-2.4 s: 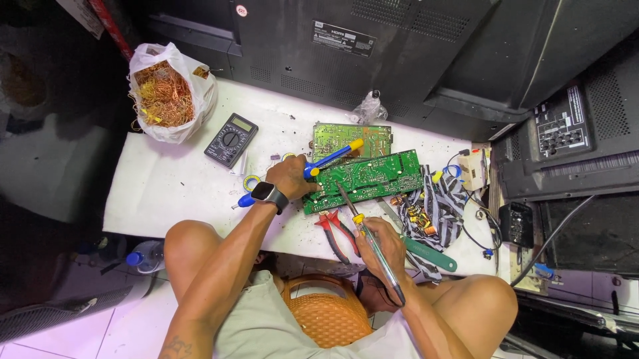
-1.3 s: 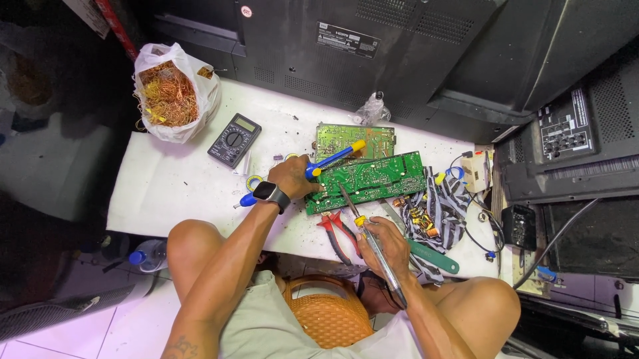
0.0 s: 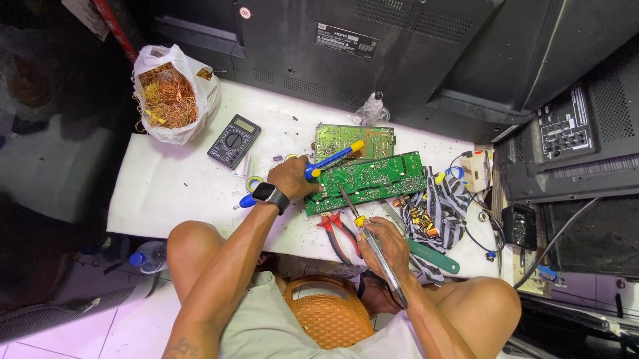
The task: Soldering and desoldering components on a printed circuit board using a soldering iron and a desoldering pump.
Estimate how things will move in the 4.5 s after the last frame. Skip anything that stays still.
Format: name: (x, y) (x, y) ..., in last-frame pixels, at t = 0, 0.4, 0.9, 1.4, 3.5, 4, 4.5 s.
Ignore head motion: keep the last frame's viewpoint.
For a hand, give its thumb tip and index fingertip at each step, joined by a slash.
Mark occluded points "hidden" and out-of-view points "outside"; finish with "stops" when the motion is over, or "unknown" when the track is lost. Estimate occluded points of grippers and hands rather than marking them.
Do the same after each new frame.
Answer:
blue and yellow desoldering pump: (305, 174) (303, 174) (303, 174) (304, 174) hidden (309, 156) (302, 150)

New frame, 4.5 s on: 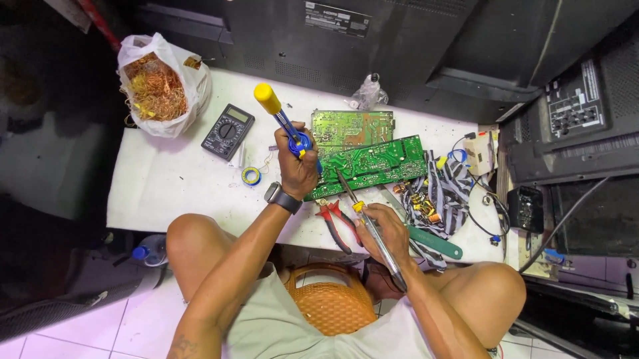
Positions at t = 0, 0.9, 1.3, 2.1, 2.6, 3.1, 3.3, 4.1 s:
soldering iron with yellow collar: (368, 221) (368, 221) (369, 220) (368, 220) (371, 221) (369, 221) (370, 222) (401, 216)
blue and yellow desoldering pump: (295, 139) (299, 144) (299, 145) (294, 141) (315, 127) (311, 123) (312, 124) (312, 153)
left hand: (313, 151)/(304, 127) (317, 157)/(307, 132) (317, 158)/(307, 134) (311, 155)/(303, 129) (327, 138)/(319, 112) (321, 133)/(315, 111) (324, 136)/(318, 112) (330, 166)/(314, 151)
right hand: (359, 224)/(365, 212) (359, 223)/(366, 213) (358, 223)/(365, 212) (359, 221)/(367, 212) (362, 221)/(367, 211) (361, 223)/(367, 212) (361, 223)/(367, 213) (390, 211)/(398, 201)

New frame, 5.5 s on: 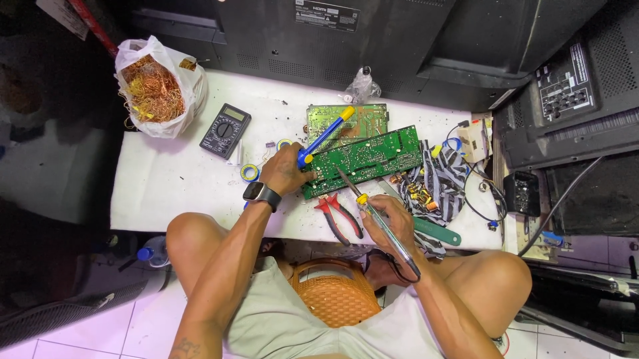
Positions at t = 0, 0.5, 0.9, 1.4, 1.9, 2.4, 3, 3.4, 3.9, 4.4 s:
soldering iron with yellow collar: (374, 214) (373, 213) (434, 184) (424, 187) (396, 206) (394, 207) (399, 196) (372, 203) (367, 199) (369, 199)
blue and yellow desoldering pump: (299, 160) (298, 159) (314, 175) (343, 215) (338, 234) (344, 235) (317, 153) (282, 145) stops
left hand: (317, 178)/(302, 153) (316, 177)/(302, 153) (318, 188)/(326, 166) (344, 213)/(353, 204) (353, 228)/(363, 223) (373, 229)/(382, 226) (339, 166)/(325, 149) (299, 153)/(289, 134) stops
right hand: (363, 212)/(370, 203) (363, 212)/(368, 201) (426, 181)/(435, 175) (429, 187)/(425, 180) (396, 200)/(393, 194) (396, 201)/(393, 194) (393, 192)/(400, 184) (359, 201)/(368, 189) stops

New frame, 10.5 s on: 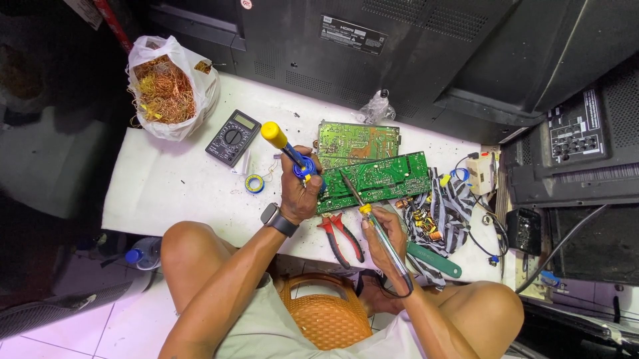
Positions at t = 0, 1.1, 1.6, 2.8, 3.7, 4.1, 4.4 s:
soldering iron with yellow collar: (374, 223) (384, 215) (388, 212) (386, 216) stops
right hand: (367, 222)/(375, 212) (371, 211)/(380, 203) (379, 211)/(386, 202) (374, 215)/(381, 205) (370, 217)/(376, 209) (369, 218)/(375, 209) (371, 215)/(377, 203)

